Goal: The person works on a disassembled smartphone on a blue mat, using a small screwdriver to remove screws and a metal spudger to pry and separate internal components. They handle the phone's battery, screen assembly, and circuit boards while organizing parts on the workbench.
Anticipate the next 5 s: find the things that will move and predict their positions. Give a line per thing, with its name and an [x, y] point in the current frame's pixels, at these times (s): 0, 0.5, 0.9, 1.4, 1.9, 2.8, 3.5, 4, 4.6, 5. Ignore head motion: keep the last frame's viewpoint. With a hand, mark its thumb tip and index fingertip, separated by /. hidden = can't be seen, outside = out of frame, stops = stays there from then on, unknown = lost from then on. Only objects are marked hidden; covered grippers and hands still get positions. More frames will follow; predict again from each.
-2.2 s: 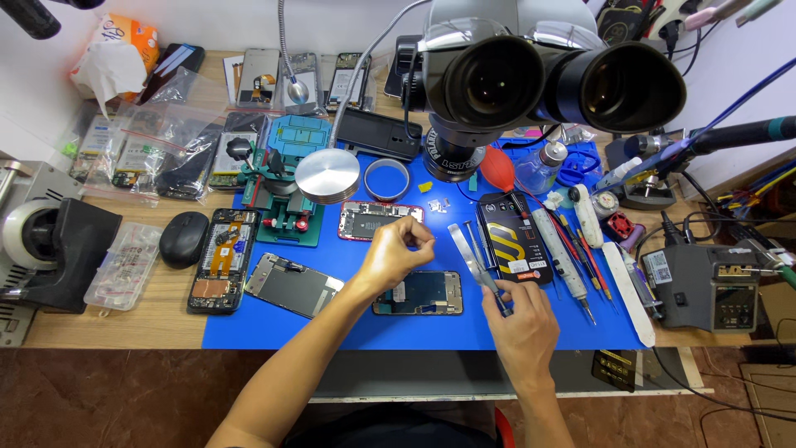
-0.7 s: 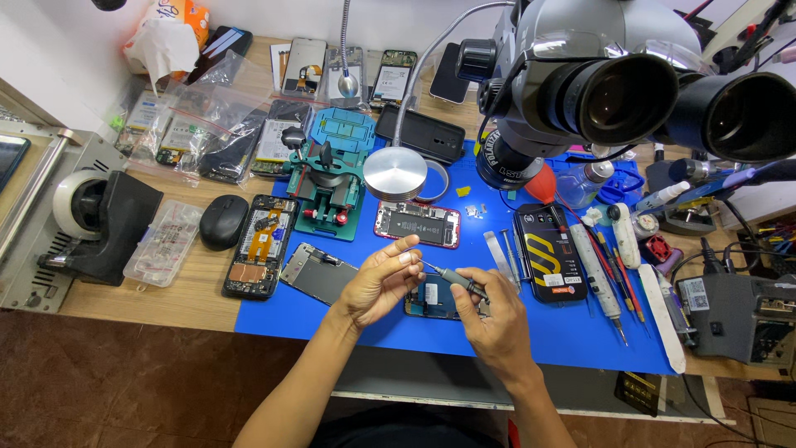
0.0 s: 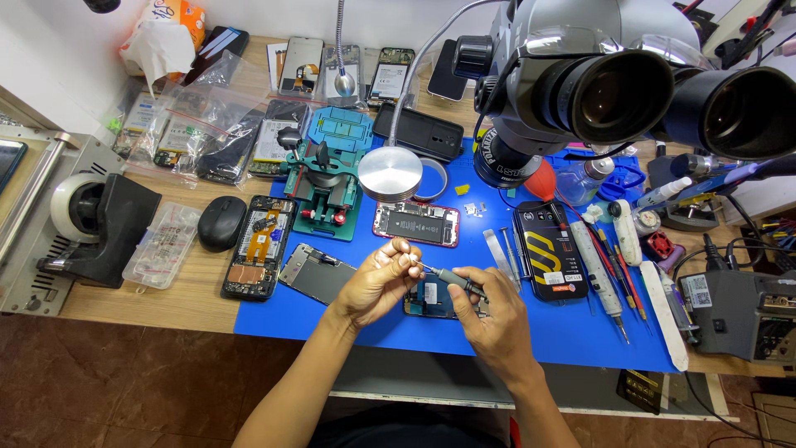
small grey precision screwdriver: [458, 280] [456, 280] [455, 279] [453, 279] [450, 280] [451, 278] [466, 272] [457, 249] [436, 253] [429, 258]
left hand: [409, 260]/[406, 251] [410, 259]/[412, 241] [408, 259]/[412, 239] [409, 260]/[412, 239] [407, 259]/[410, 238] [411, 262]/[411, 243] [445, 267]/[445, 262] [421, 270]/[419, 249] [419, 293]/[410, 272] [418, 293]/[410, 272]
right hand: [453, 291]/[455, 273] [450, 291]/[454, 272] [450, 291]/[454, 271] [449, 290]/[452, 272] [448, 292]/[452, 275] [445, 287]/[445, 272] [457, 283]/[459, 264] [444, 257]/[456, 230] [435, 265]/[452, 240] [431, 267]/[442, 244]

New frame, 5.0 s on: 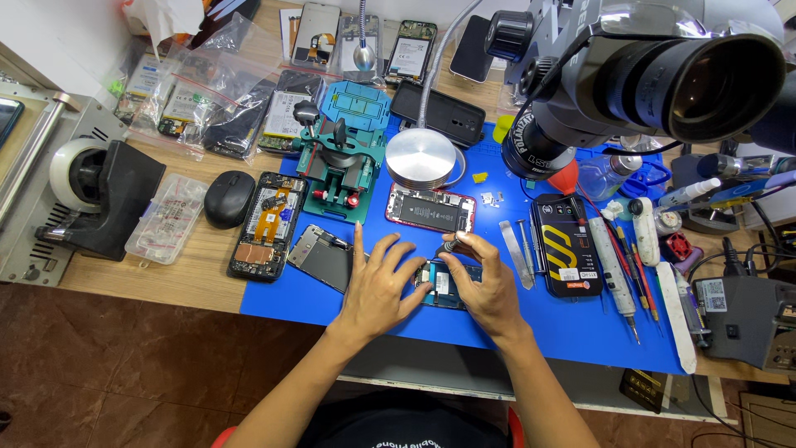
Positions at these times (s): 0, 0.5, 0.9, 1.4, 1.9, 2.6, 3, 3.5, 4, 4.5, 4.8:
small grey precision screwdriver: [446, 248] [443, 249] [440, 250] [439, 254] [437, 254] [494, 250] [440, 274] [443, 270] [553, 265] stops
left hand: [431, 282]/[423, 261] [430, 282]/[422, 261] [430, 282]/[422, 261] [430, 283]/[422, 260] [430, 284]/[422, 261] [419, 287]/[414, 277] [415, 303]/[413, 290] [417, 301]/[416, 287] [478, 230]/[477, 225] [491, 231]/[490, 227] [502, 229]/[496, 225]
right hand: [447, 257]/[462, 234] [444, 258]/[456, 236] [438, 262]/[450, 241] [445, 260]/[446, 249] [437, 263]/[438, 253] [475, 253]/[479, 225] [439, 279]/[433, 271] [440, 276]/[435, 266] [531, 254]/[530, 241] [533, 262]/[555, 246] [536, 267]/[562, 246]

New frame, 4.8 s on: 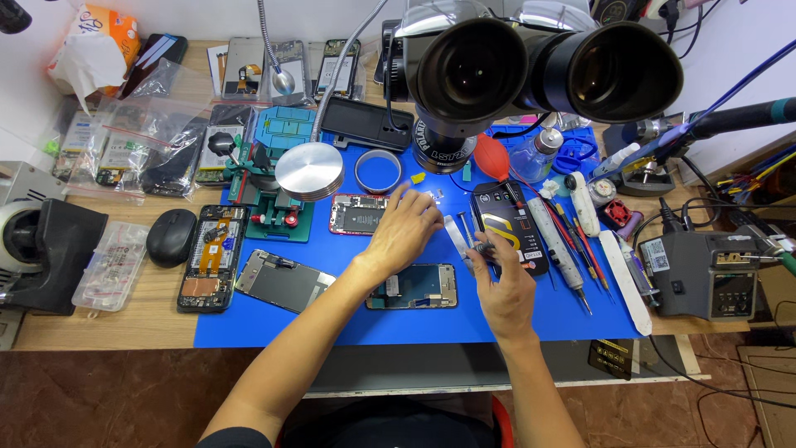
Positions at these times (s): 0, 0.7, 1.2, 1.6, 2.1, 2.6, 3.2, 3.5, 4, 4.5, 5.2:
small grey precision screwdriver: [485, 250] [430, 248] [406, 248] [389, 265] [399, 248] [403, 243] [384, 265] [374, 277] [372, 279] [364, 281] [376, 278]
left hand: [443, 224]/[437, 222] [385, 254]/[393, 256] [371, 255]/[379, 257] [365, 253]/[375, 255] [358, 255]/[369, 254] [357, 255]/[369, 248] [348, 296]/[346, 289] [356, 308]/[355, 304] [358, 308]/[358, 303] stops
right hand: [472, 255]/[488, 231] [423, 258]/[466, 233] [399, 258]/[438, 239] [388, 272]/[419, 265] [400, 255]/[437, 239] [404, 247]/[438, 230] [386, 273]/[401, 248] [380, 287]/[383, 262] [378, 290]/[380, 264] [368, 294]/[359, 278] [382, 290]/[388, 260]

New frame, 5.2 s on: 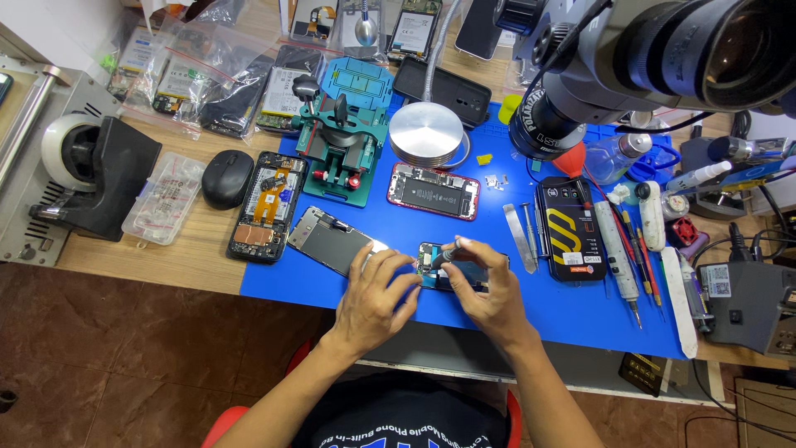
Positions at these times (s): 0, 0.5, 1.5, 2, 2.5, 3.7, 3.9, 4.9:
small grey precision screwdriver: [444, 256] [478, 246] [483, 259] [480, 264] [472, 259] [434, 238] stops
left hand: [416, 288]/[419, 279] [422, 270]/[438, 271] [425, 267]/[433, 273] [424, 267]/[433, 274] [426, 266]/[430, 265] [403, 261]/[409, 246] [403, 261]/[410, 245] [395, 269]/[413, 269]
right hand: [446, 269]/[462, 240] [482, 254]/[512, 225] [479, 273]/[527, 249] [475, 278]/[521, 259] [464, 274]/[509, 253] [436, 248]/[449, 225] [437, 248]/[449, 226] [432, 248]/[432, 234]

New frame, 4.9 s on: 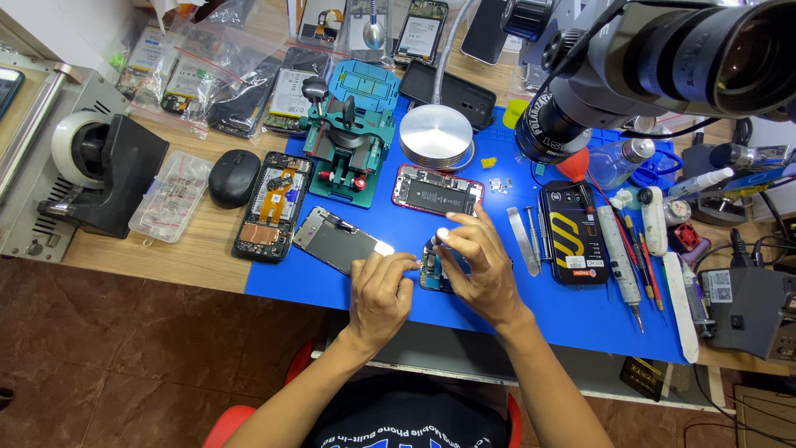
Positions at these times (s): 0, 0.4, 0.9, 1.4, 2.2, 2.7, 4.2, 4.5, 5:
small grey precision screwdriver: [434, 244] [433, 242] [433, 247] [539, 236] [546, 251] [509, 248] [471, 255] [467, 259] [486, 241]
left hand: [400, 271]/[418, 271] [399, 271]/[417, 271] [399, 273]/[419, 272] [462, 235]/[467, 228] [500, 220]/[494, 219] [431, 251]/[427, 234] [420, 249]/[423, 238] [420, 247]/[421, 235] [425, 250]/[426, 227]
right hand: [437, 250]/[438, 236] [437, 250]/[437, 233] [434, 254]/[434, 238] [537, 243]/[557, 225] [532, 247]/[556, 230] [502, 259]/[553, 235] [466, 267]/[514, 253] [462, 269]/[512, 263] [478, 251]/[530, 231]

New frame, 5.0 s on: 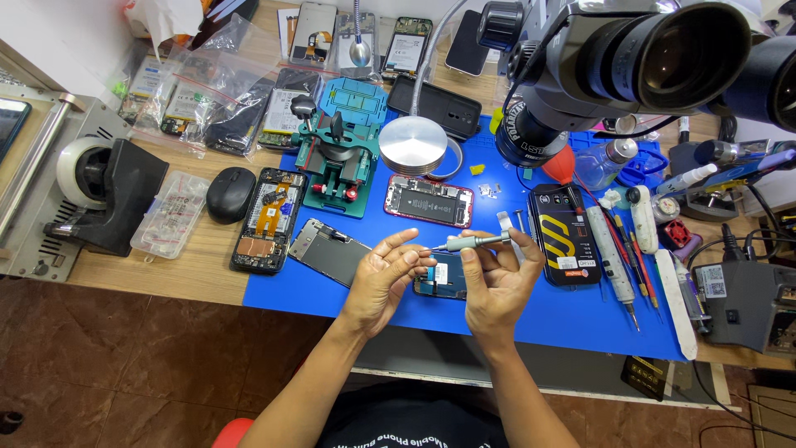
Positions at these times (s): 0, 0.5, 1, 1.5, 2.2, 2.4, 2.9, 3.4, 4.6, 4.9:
small grey precision screwdriver: [473, 243] [461, 264] [443, 268] [440, 267] [451, 264] [459, 265] [475, 266] [472, 269] [467, 262] [456, 265]
left hand: [415, 255]/[416, 232] [415, 286]/[415, 280] [417, 290]/[411, 288] [417, 290]/[411, 290] [414, 286]/[408, 279] [418, 288]/[414, 278] [417, 275]/[430, 276] [418, 273]/[426, 276] [421, 277]/[421, 267] [393, 266]/[403, 255]
right hand: [466, 253]/[513, 231] [457, 274]/[487, 249] [444, 277]/[465, 253] [443, 278]/[461, 253] [451, 276]/[481, 248] [453, 277]/[496, 250] [467, 277]/[515, 254] [461, 279]/[512, 260] [451, 273]/[503, 247] [450, 277]/[483, 250]

